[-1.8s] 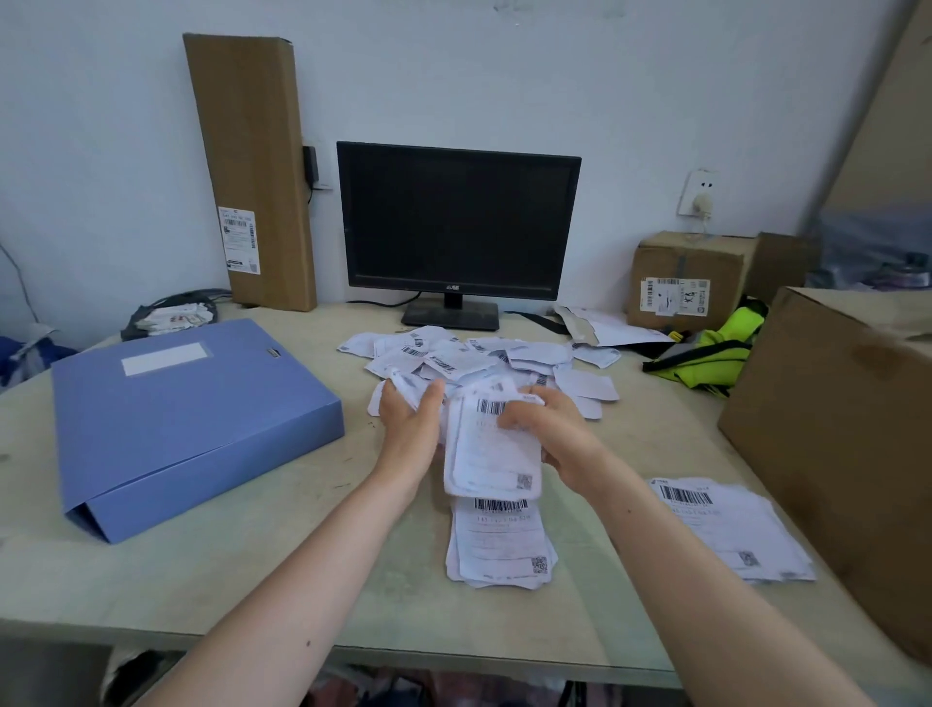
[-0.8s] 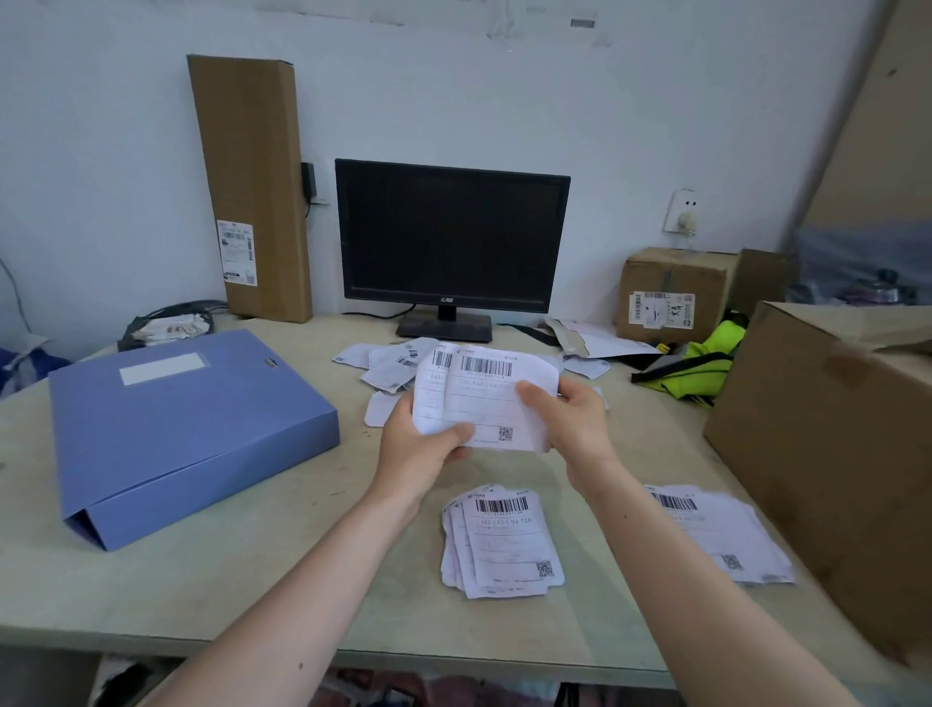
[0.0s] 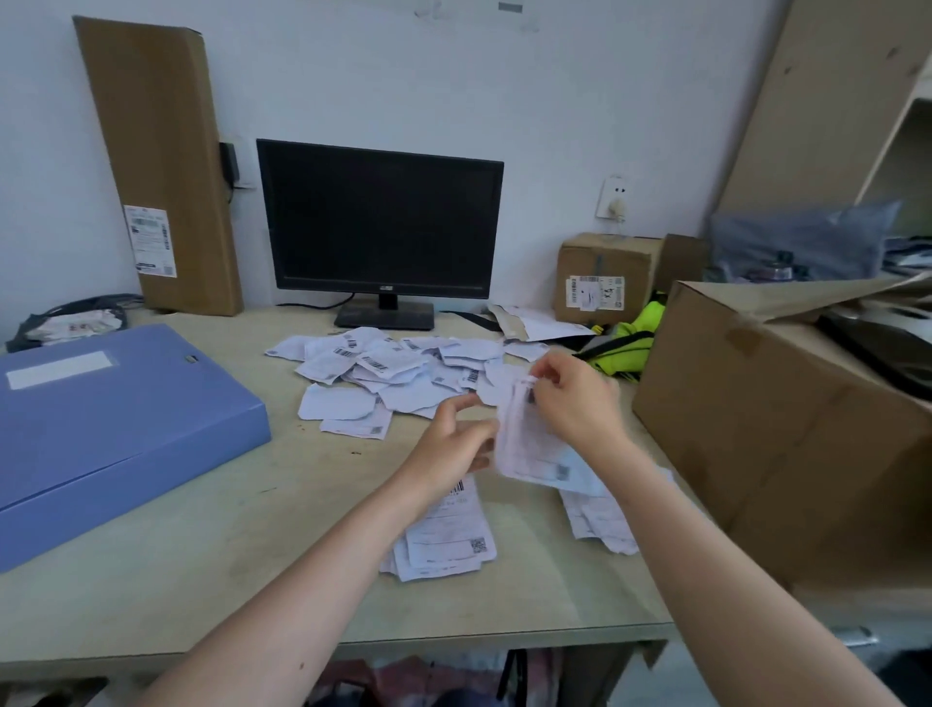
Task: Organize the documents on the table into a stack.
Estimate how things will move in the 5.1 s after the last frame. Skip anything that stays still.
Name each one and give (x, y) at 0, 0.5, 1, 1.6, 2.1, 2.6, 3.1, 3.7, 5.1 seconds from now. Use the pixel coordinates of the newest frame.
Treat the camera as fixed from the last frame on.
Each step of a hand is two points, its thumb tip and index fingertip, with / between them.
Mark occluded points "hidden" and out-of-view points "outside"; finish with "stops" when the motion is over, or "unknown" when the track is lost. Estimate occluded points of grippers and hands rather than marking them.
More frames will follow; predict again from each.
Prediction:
small bunch of shipping labels: (542, 437) (644, 490) stops
loose bunch of shipping labels: (386, 363) (386, 363) (367, 356) (372, 355) (399, 334) (431, 316) (439, 306) (378, 321) (344, 376)
left hand: (494, 419)/(481, 396) (429, 398)/(418, 377) (346, 360)/(332, 345) (344, 358)/(346, 360) (345, 323)/(358, 345) (324, 332)/(334, 312) (437, 404)/(393, 303) (349, 351)/(369, 341) (328, 389)/(327, 378)
right hand: (549, 383)/(530, 380) (501, 404)/(495, 380) (383, 409)/(389, 339) (386, 376)/(385, 337) (424, 333)/(432, 338) (472, 316)/(469, 315) (471, 312)/(468, 305) (431, 284)/(395, 315) (437, 395)/(467, 391)

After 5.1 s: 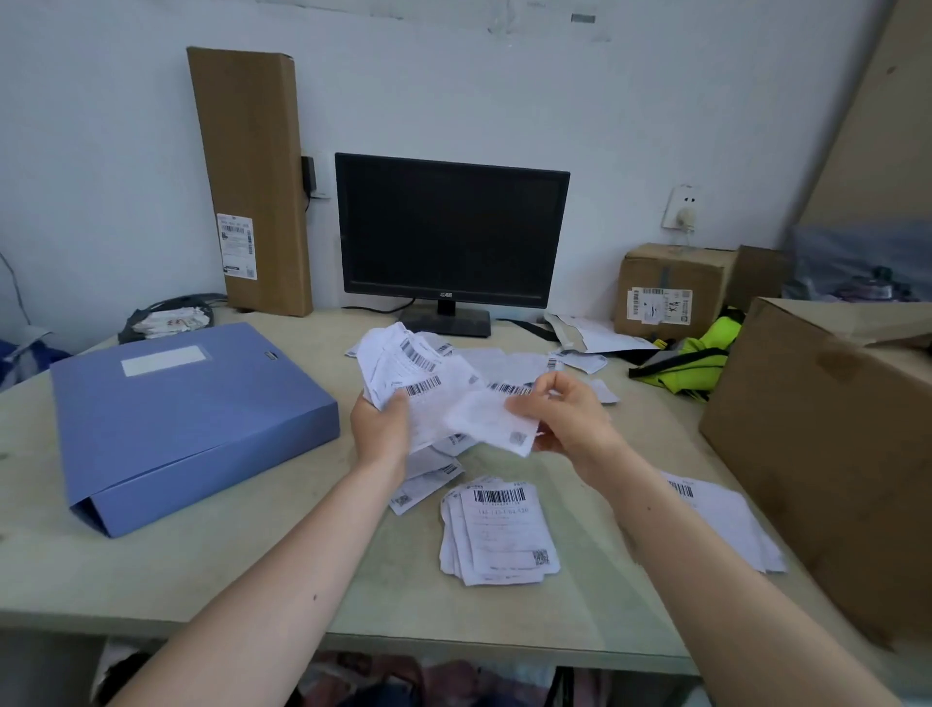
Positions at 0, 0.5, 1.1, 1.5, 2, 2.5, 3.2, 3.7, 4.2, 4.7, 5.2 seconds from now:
loose bunch of shipping labels: (415, 379) (420, 391) (394, 383) (416, 388) (426, 384) (439, 384) (412, 388) (419, 363) (476, 360) (519, 381) (519, 392)
few white barcode labels: hidden hidden hidden hidden hidden hidden (542, 366) (485, 428) (573, 412) (681, 465) (707, 527)
left hand: (398, 391)/(397, 379) (406, 398)/(394, 380) (392, 398)/(387, 385) (425, 415)/(415, 399) (443, 422)/(438, 390) (446, 411)/(437, 384) (435, 420)/(423, 394) (452, 419)/(457, 398) (500, 380)/(509, 378) (515, 388)/(524, 389) (517, 400)/(521, 396)
right hand: (505, 403)/(535, 400) (527, 419)/(526, 414) (491, 425)/(504, 429) (525, 419)/(530, 401) (488, 394)/(472, 409) (484, 417)/(506, 415) (582, 356)/(593, 354) (497, 388)/(495, 379) (588, 382)/(593, 408) (684, 411)/(687, 418) (578, 380)/(578, 348)

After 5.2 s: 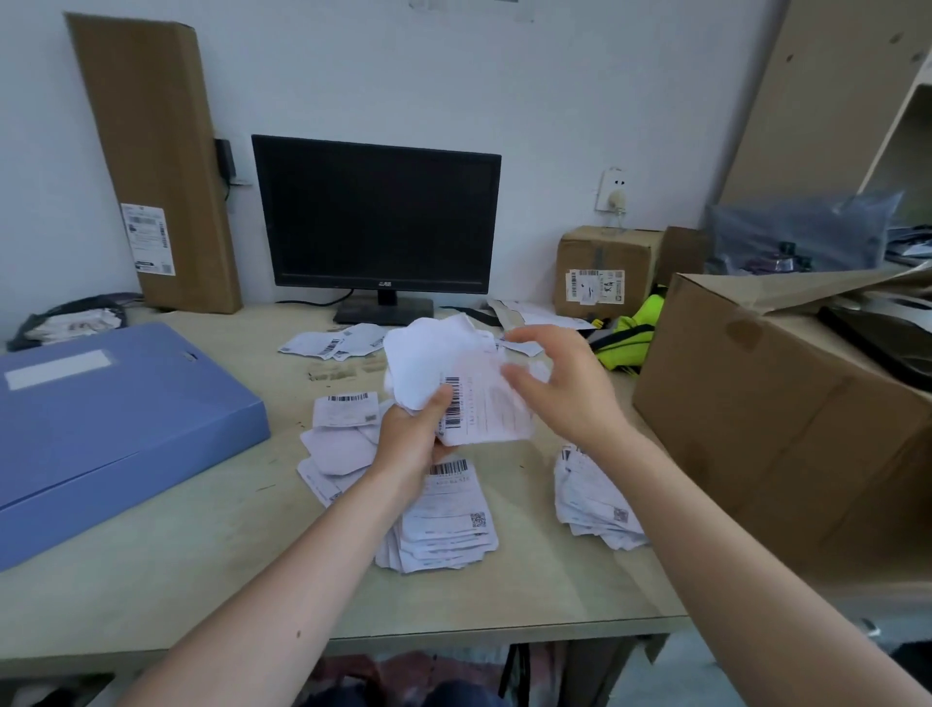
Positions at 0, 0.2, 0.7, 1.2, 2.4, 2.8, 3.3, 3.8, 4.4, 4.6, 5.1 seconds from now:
loose bunch of shipping labels: (451, 379) (423, 378) (342, 369) (373, 375) (384, 384) (370, 376) (457, 406) (624, 458) (636, 479) stops
thick bunch of shipping labels: hidden hidden hidden hidden hidden hidden hidden (435, 412) (435, 412) (382, 410) (368, 396)
white barcode label: (486, 401) (454, 404) (426, 443) (419, 483) (419, 483) (419, 483) hidden hidden hidden hidden hidden
left hand: (450, 387)/(454, 383) (425, 381)/(436, 383) (344, 379)/(348, 375) (392, 404)/(383, 382) (385, 382)/(380, 384) (349, 387)/(369, 382) (436, 406)/(439, 394) (562, 423)/(558, 387) (441, 390)/(447, 359) (376, 439)/(394, 391) (372, 453)/(368, 396)
right hand: (506, 363)/(505, 331) (444, 397)/(450, 338) (452, 434)/(450, 386) (440, 413)/(411, 363) (461, 356)/(443, 382) (486, 370)/(479, 379) (504, 355)/(506, 314) (639, 416)/(640, 387) (483, 417)/(489, 387) (439, 428)/(449, 401) (415, 420)/(433, 392)

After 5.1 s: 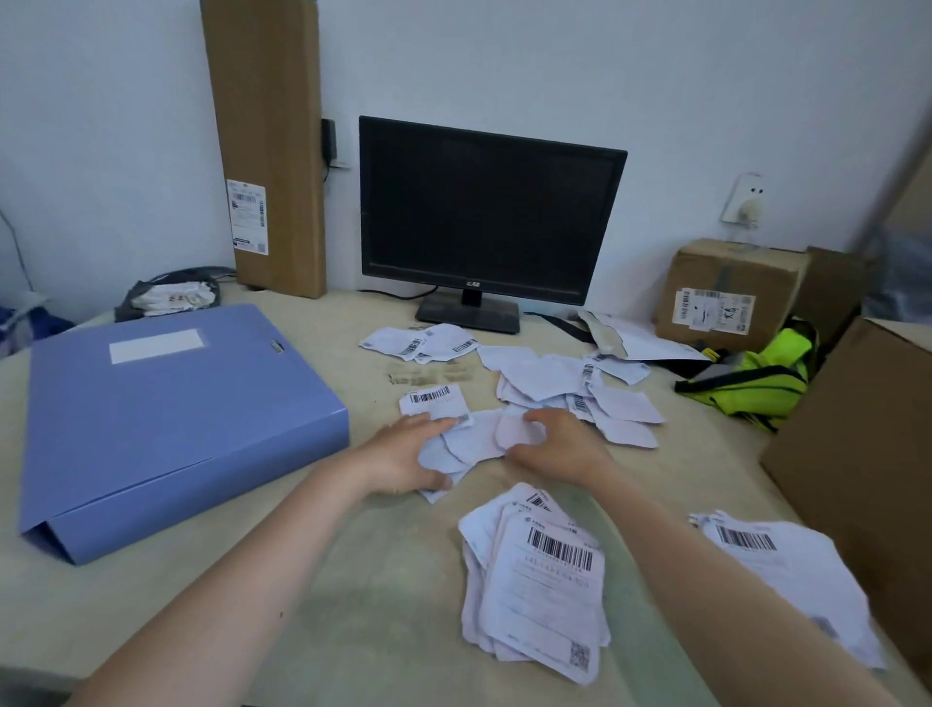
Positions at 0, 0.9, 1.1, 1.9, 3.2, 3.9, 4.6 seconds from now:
thick bunch of shipping labels: (473, 434) (516, 398) (515, 391) (514, 407) (488, 395) (531, 397) (513, 418)
left hand: (454, 482)/(453, 414) (501, 403)/(477, 377) (498, 403)/(477, 378) (515, 430)/(500, 394) (501, 404)/(514, 395) (458, 381)/(472, 382) (486, 384)/(472, 384)
right hand: (504, 451)/(523, 418) (580, 367)/(590, 390) (583, 380)/(591, 371) (588, 392)/(589, 395) (509, 393)/(515, 406) (579, 408)/(580, 408) (523, 435)/(520, 421)

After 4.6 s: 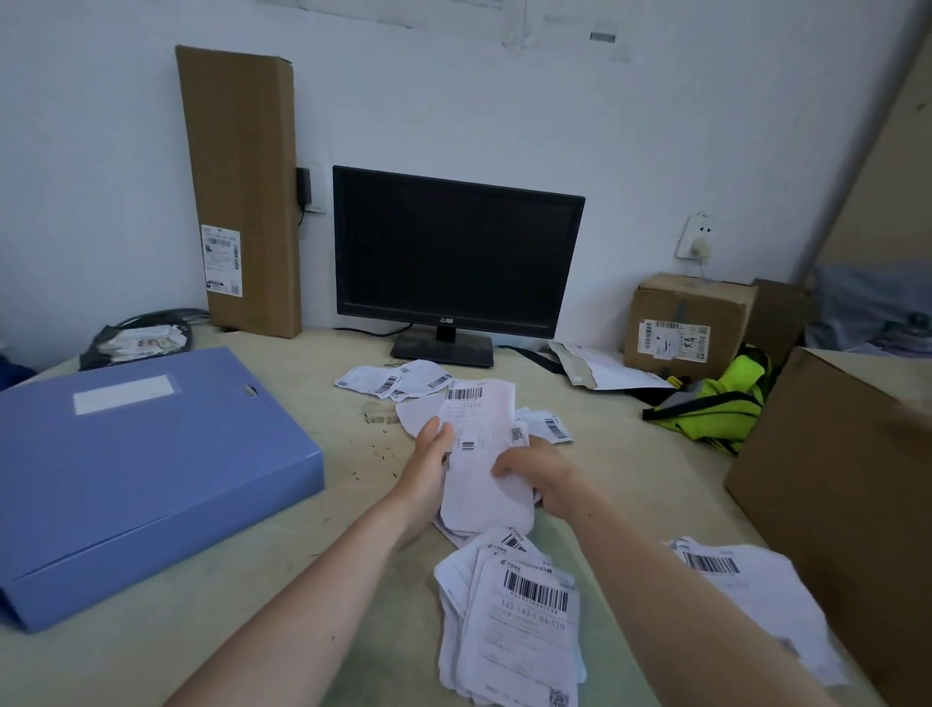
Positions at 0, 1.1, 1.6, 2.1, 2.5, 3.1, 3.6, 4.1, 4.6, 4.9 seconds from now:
stack of white shipping labels: (511, 622) (511, 622) (511, 622) (511, 622) (511, 622) (511, 622) (511, 622) (505, 628) (496, 636) (459, 588)
thick bunch of shipping labels: (482, 456) (490, 469) (501, 416) (484, 419) (463, 440) (429, 428) (435, 443) (424, 452) (433, 475) (395, 466)
left hand: (459, 421)/(446, 420) (477, 478)/(454, 430) (498, 432)/(488, 418) (461, 414)/(472, 417) (465, 457)/(485, 470) (439, 444)/(458, 449) (450, 460)/(467, 461) (424, 471)/(438, 471) (426, 495)/(442, 486) (390, 485)/(403, 469)
right hand: (497, 470)/(495, 456) (508, 453)/(512, 410) (545, 393)/(546, 370) (515, 410)/(525, 391) (534, 426)/(521, 449) (560, 439)/(521, 433) (566, 478)/(580, 440) (517, 594)/(482, 602) outside/(499, 531) (416, 636)/(471, 492)

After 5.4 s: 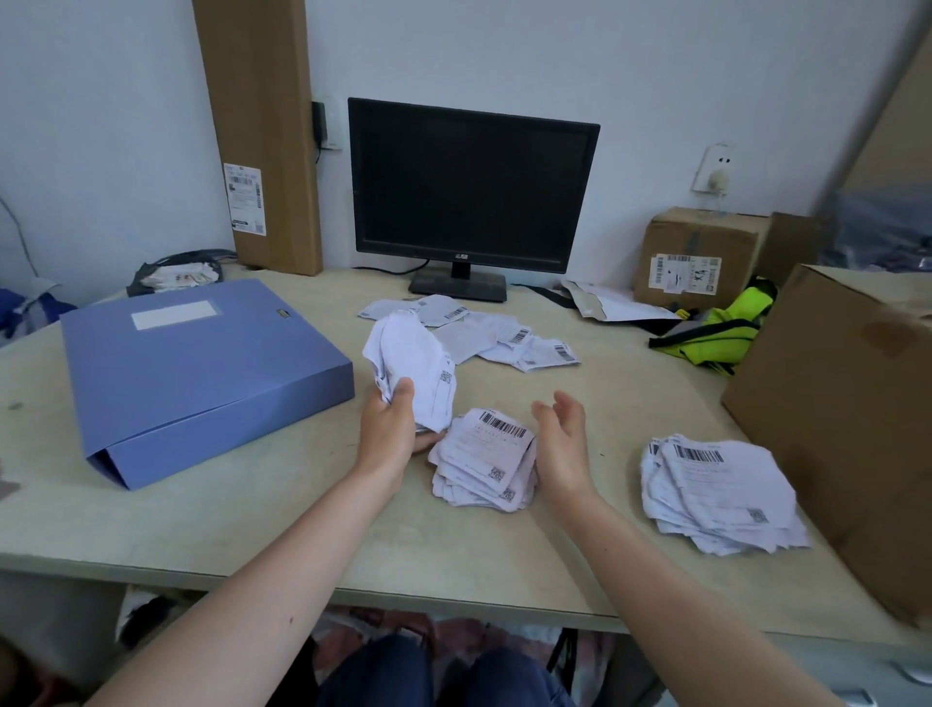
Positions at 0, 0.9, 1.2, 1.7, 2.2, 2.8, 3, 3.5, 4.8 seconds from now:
thick bunch of shipping labels: (411, 369) (439, 345) (434, 349) (423, 343) (442, 351) (437, 339) (437, 335) (441, 339) (395, 331)
white barcode label: hidden hidden (452, 361) (495, 377) (490, 382) (519, 381) (519, 388) (500, 413) (512, 463)
left hand: (406, 381)/(413, 371) (465, 370)/(472, 355) (428, 343)/(460, 356) (429, 359)/(446, 353) (444, 372)/(451, 362) (463, 393)/(450, 361) (456, 385)/(445, 358) (454, 393)/(436, 360) (374, 354)/(385, 361)
right hand: (536, 404)/(552, 389) (453, 420)/(459, 348) (478, 383)/(482, 398) (524, 349)/(516, 359) (536, 365)/(515, 373) (516, 364)/(518, 363) (523, 372)/(519, 364) (503, 396)/(493, 351) (506, 421)/(510, 432)

